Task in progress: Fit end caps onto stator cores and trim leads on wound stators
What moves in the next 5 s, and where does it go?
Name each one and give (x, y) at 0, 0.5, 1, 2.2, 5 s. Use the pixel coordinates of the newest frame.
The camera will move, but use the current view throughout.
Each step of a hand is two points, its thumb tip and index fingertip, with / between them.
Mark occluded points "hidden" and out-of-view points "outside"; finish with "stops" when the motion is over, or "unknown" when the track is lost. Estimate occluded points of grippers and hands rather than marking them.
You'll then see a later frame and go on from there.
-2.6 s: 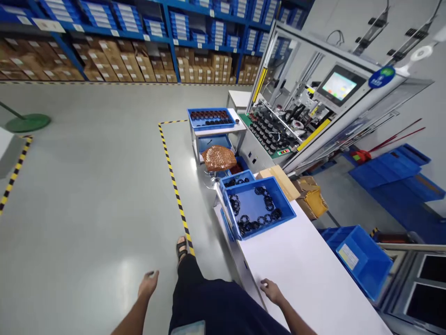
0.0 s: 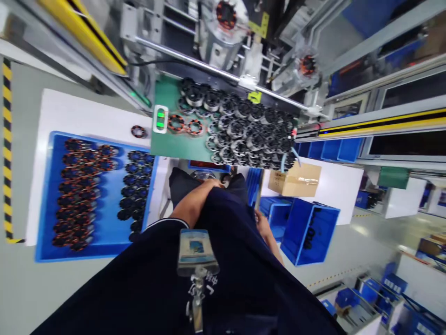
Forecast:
right hand: (243, 216)/(246, 212) (246, 189)/(246, 184) (188, 192)/(184, 186) (136, 229)/(141, 227) unknown

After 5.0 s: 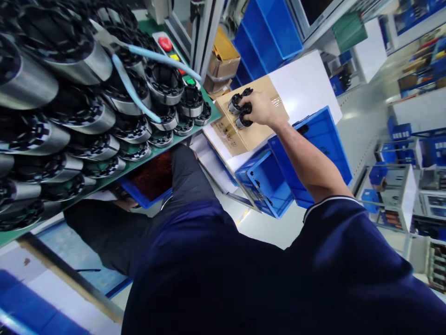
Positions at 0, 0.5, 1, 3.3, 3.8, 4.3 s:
bunch of black-capped stator cores: outside outside outside (261, 98) (264, 102) (264, 102)

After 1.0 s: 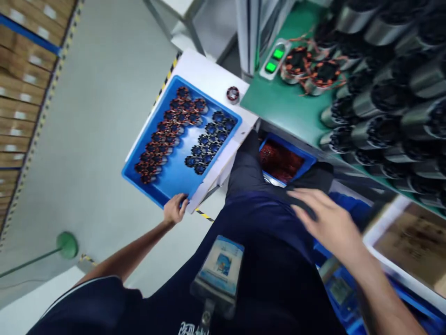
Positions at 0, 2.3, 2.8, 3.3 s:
bunch of black-capped stator cores: (197, 160) outside outside outside
right hand: (297, 209)/(287, 197) outside outside (312, 217)/(304, 215)

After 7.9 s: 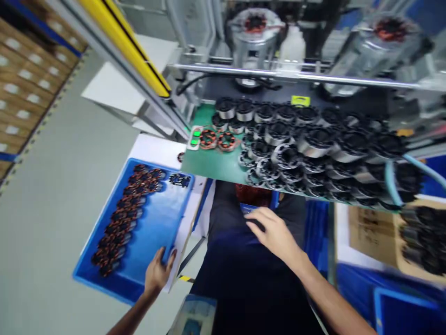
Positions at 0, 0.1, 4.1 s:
black-capped steel stator core: (175, 178) (175, 178) outside
right hand: (249, 222)/(245, 220) (212, 208)/(206, 206) outside

